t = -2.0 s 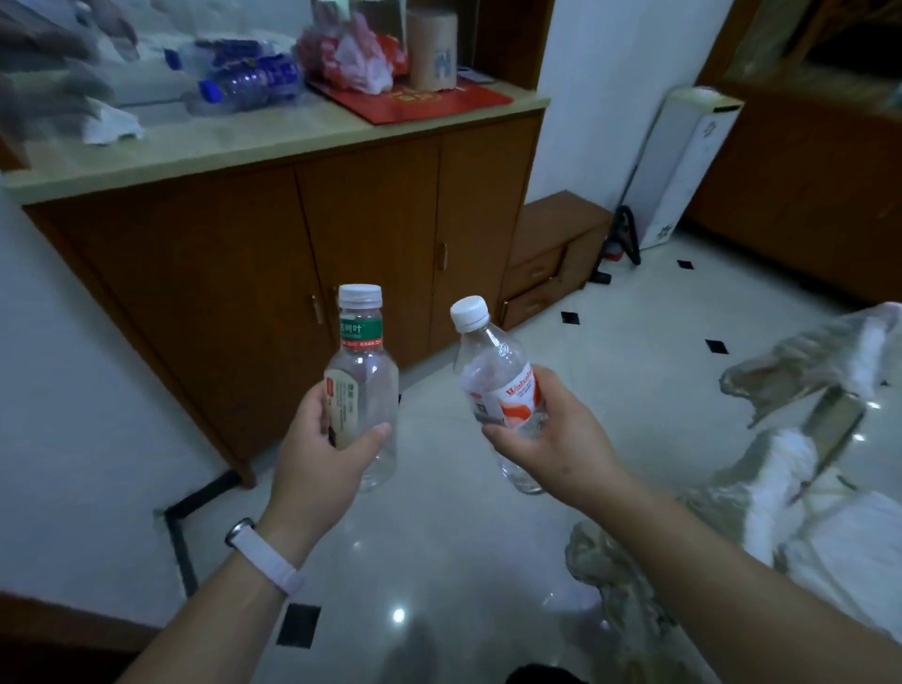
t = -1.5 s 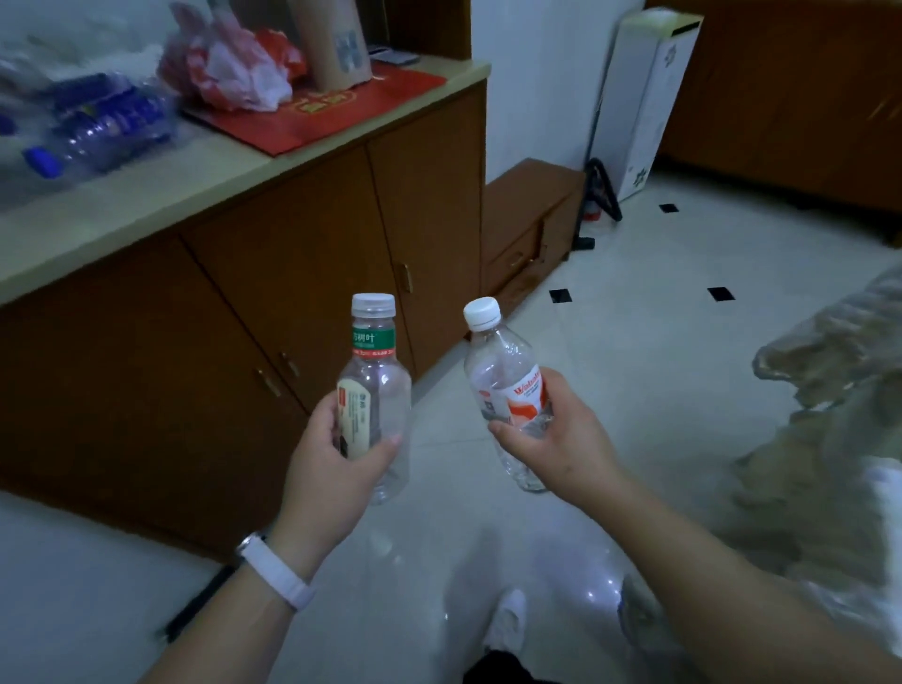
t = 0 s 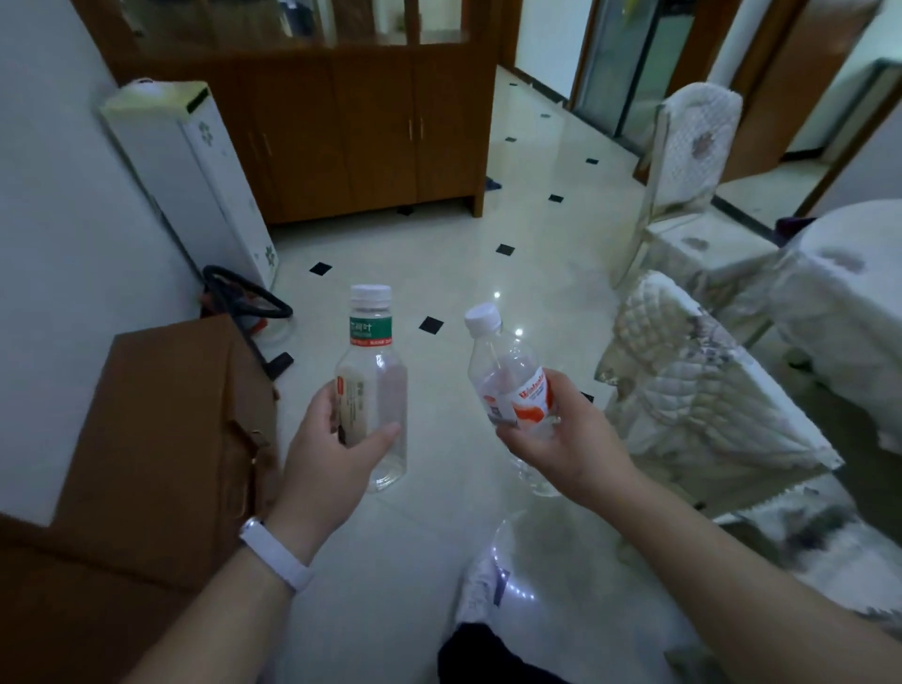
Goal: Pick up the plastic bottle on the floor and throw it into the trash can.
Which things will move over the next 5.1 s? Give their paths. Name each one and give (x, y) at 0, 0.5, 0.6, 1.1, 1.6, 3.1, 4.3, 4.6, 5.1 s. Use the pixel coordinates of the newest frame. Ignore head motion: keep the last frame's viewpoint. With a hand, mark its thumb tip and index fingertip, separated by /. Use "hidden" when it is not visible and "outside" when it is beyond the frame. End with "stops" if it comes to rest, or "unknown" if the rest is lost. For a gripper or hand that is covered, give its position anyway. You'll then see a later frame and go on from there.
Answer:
clear bottle with green neck label: (371, 391) (414, 192) (422, 183) (430, 140) (461, 112) (584, 40) (682, 35) (709, 30) (746, 41)
clear bottle with red and white label: (513, 395) (500, 210) (507, 195) (490, 149) (508, 124) (609, 43) (706, 42) (728, 35) (760, 44)
left hand: (392, 431)/(374, 396) (425, 228)/(416, 192) (431, 216)/(425, 181) (436, 162)/(431, 136) (462, 129)/(461, 108) (582, 50)/(584, 37) (678, 43)/(681, 36) (704, 36)/(708, 31) (740, 44)/(748, 42)
right hand: (500, 425)/(519, 390) (489, 229)/(505, 206) (494, 214)/(510, 192) (479, 161)/(495, 146) (495, 130)/(513, 122) (599, 48)/(613, 43) (697, 44)/(709, 42) (719, 37)/(730, 37) (752, 45)/(761, 45)

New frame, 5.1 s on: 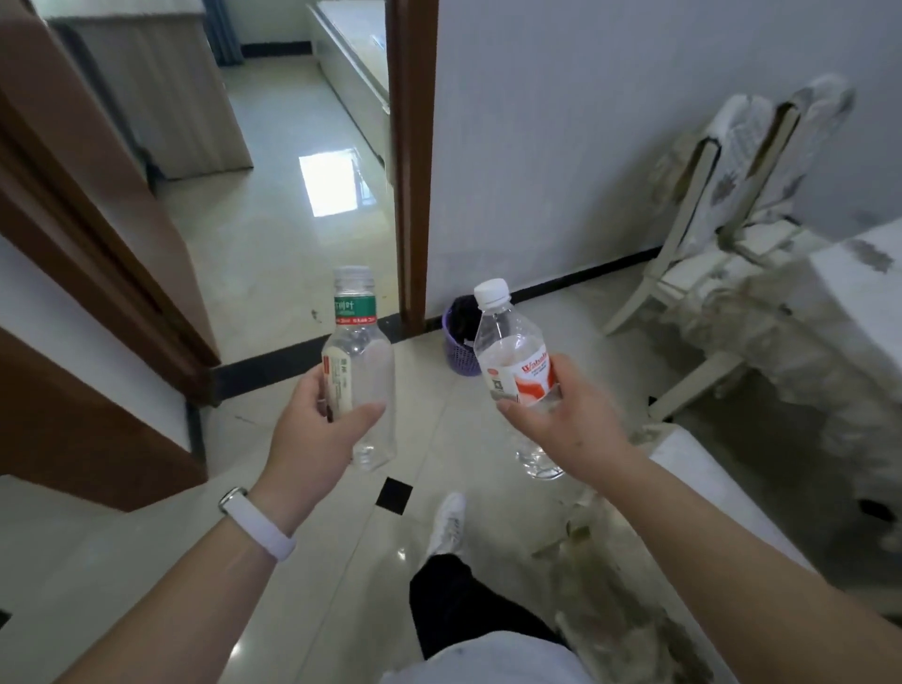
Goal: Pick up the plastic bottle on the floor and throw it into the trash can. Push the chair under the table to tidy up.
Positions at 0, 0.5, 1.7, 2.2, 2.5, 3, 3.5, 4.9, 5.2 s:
clear bottle with green neck label: (358, 369) (415, 207) (484, 229) (480, 291) (478, 307) hidden hidden hidden hidden
clear bottle with red and white label: (517, 377) (515, 218) (510, 235) (496, 296) (492, 310) hidden hidden hidden hidden
left hand: (378, 401)/(352, 359) (425, 227)/(408, 204) (482, 240)/(478, 230) (484, 299)/(476, 293) (478, 314)/(472, 306) (506, 257)/(509, 257) (580, 175)/(586, 177) (718, 87)/(724, 85) (728, 85)/(734, 82)
right hand: (500, 401)/(522, 375) (500, 231)/(520, 215) (498, 239)/(512, 238) (486, 299)/(498, 298) (488, 312)/(499, 316) (522, 269)/(530, 274) (600, 190)/(612, 201) (757, 97)/(772, 104) (758, 90)/(770, 98)

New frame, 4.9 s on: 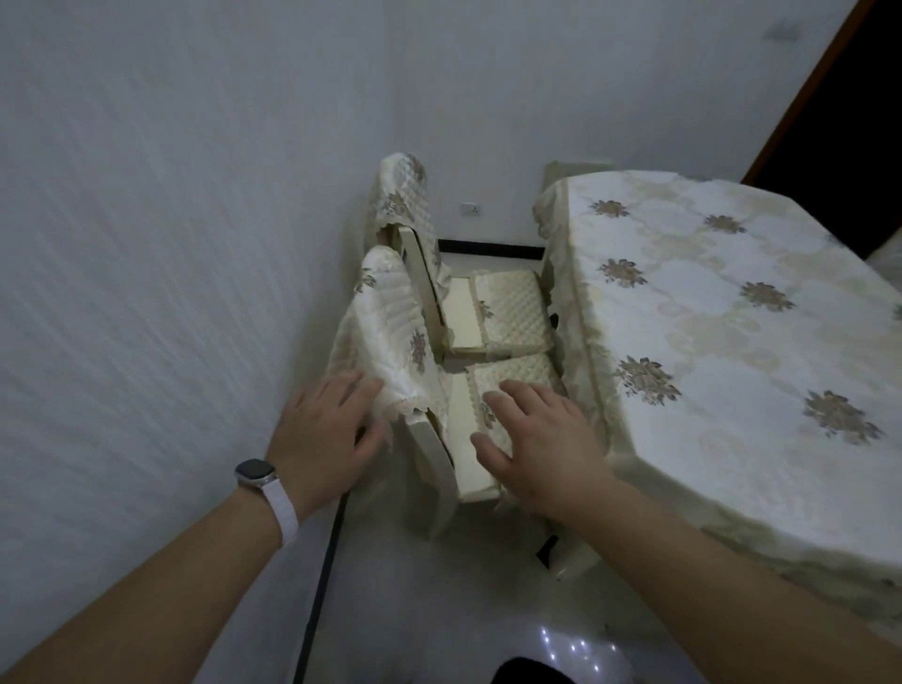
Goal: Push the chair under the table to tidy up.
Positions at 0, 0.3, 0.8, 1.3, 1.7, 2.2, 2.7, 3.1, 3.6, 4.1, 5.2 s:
white chair with quilted floral cover: (423, 388) (423, 388) (423, 388) (417, 378) (420, 380) (435, 380) (487, 363) (520, 365) (527, 384) (533, 381) (572, 366)
left hand: (376, 422)/(371, 389) (369, 368)/(364, 340) (359, 312)/(356, 292) (366, 316)/(370, 298) (368, 322)/(380, 301) (402, 322)/(411, 304) (474, 311)/(479, 299) (519, 302)/(517, 297) (524, 292)/(534, 293) (520, 289)/(533, 288) (570, 287)/(583, 285)
right hand: (477, 435)/(489, 399) (437, 374)/(450, 351) (403, 300)/(412, 289) (370, 327)/(386, 319) (359, 351)/(378, 324) (395, 350)/(415, 331) (475, 333)/(489, 325) (520, 328)/(534, 321) (529, 334)/(549, 327) (527, 306)/(555, 318) (578, 296)/(593, 324)

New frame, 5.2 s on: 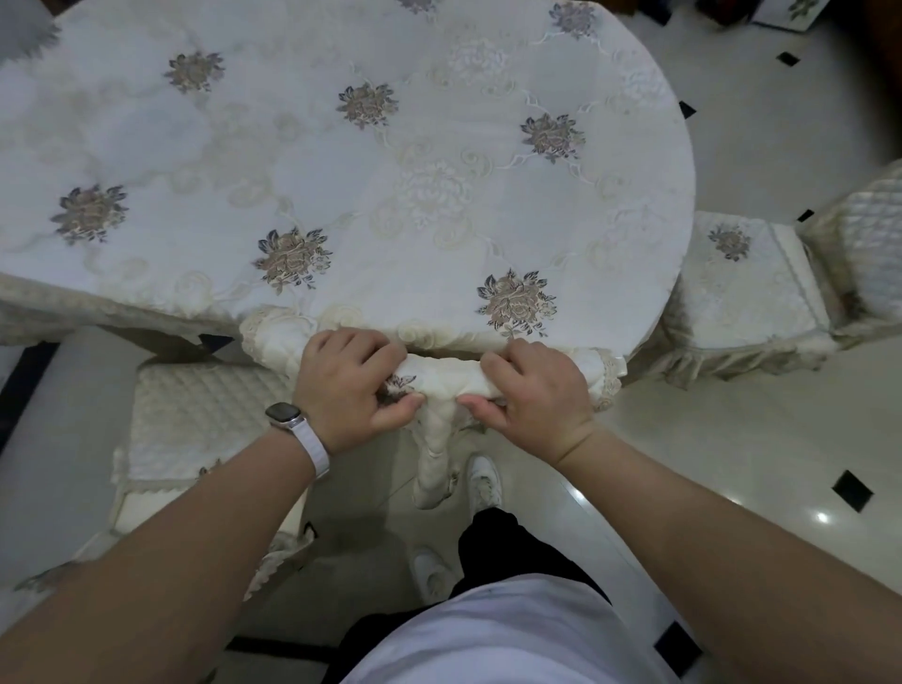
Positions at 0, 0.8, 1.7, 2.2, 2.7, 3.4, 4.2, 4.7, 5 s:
white chair with quilted floral cover: (440, 381) (249, 402) stops
white chair with quilted floral cover: (155, 494) (155, 494) (155, 494) outside outside outside outside outside (14, 420)
left hand: (419, 385)/(397, 354) (290, 407)/(261, 376) outside outside outside outside outside outside outside
right hand: (463, 382)/(497, 365) (361, 399)/(363, 359) outside/(16, 656) outside outside outside outside (51, 469)/(12, 430) (58, 438)/(40, 406)

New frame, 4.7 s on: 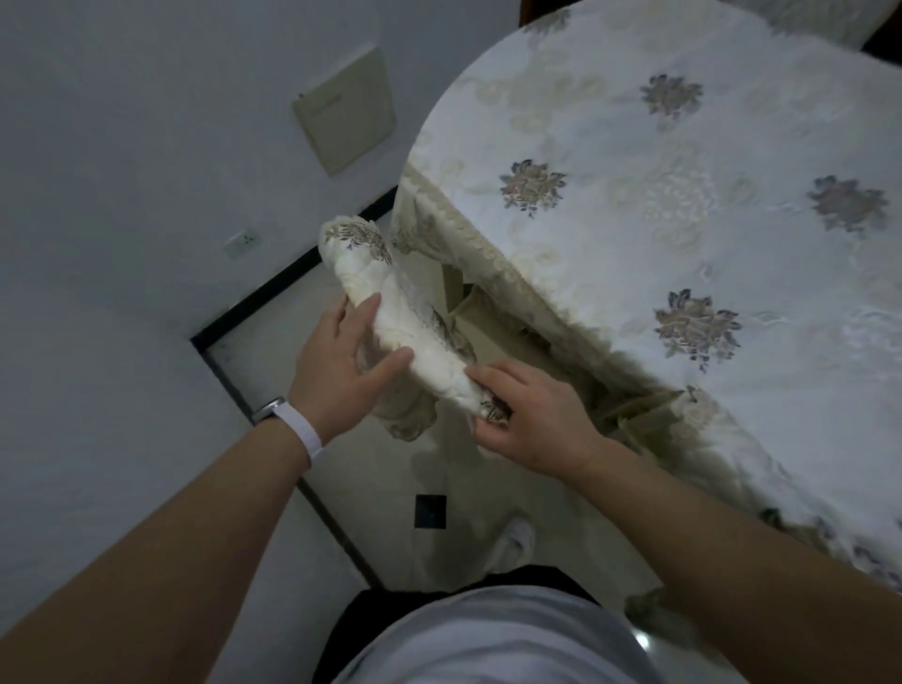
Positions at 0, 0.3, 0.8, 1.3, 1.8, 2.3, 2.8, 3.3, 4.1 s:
white chair with quilted floral cover: (754, 487) (754, 487) (754, 487) (754, 487) (754, 487) (754, 487) (754, 487) (851, 599) (785, 560)
white chair with quilted floral cover: (420, 338) (434, 340) (449, 351) (452, 327) (472, 280) (472, 278) (454, 283) stops
left hand: (407, 347)/(375, 291) (406, 329)/(394, 284) (401, 323)/(405, 291) (404, 299)/(409, 275) (432, 251)/(437, 228) (431, 253)/(443, 225) (569, 381)/(597, 350) (831, 572)/(847, 530) (864, 600)/(848, 538)
right hand: (476, 420)/(471, 370) (497, 400)/(491, 360) (457, 387)/(490, 362) (440, 331)/(486, 339) (477, 283)/(513, 285) (472, 284)/(511, 279) (649, 435)/(693, 425) outside outside

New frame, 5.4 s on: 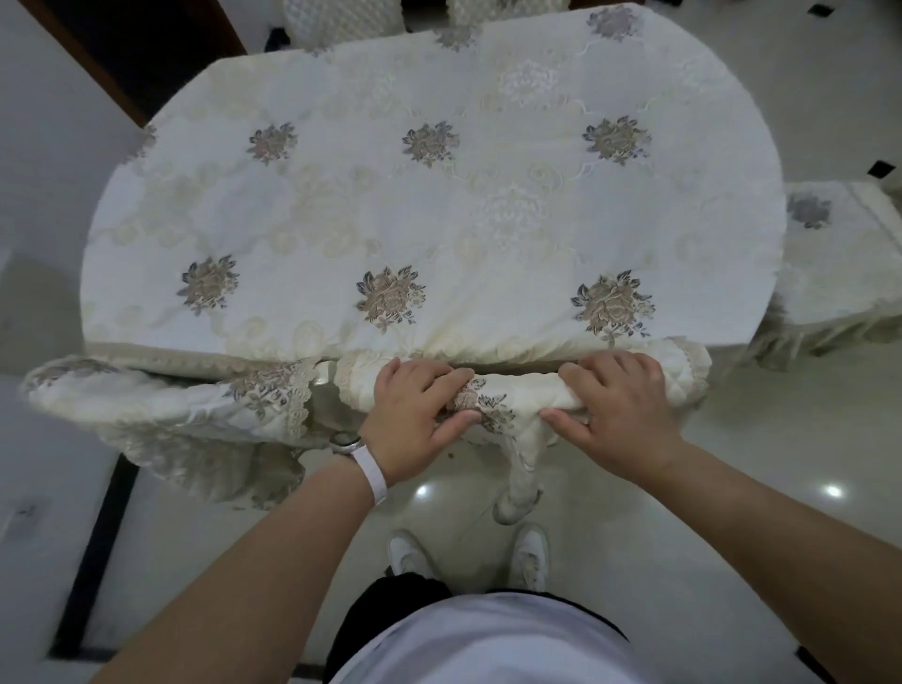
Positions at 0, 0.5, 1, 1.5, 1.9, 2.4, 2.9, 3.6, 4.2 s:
white chair with quilted floral cover: (519, 398) (525, 387) (586, 371) (586, 371) hidden hidden hidden hidden hidden
left hand: (475, 401)/(466, 374) (405, 430)/(406, 390) (97, 482)/(106, 440) outside outside outside outside outside outside/(8, 22)
right hand: (545, 399)/(569, 374) (465, 427)/(475, 390) (153, 480)/(177, 431) outside outside outside outside outside (13, 26)/(37, 19)

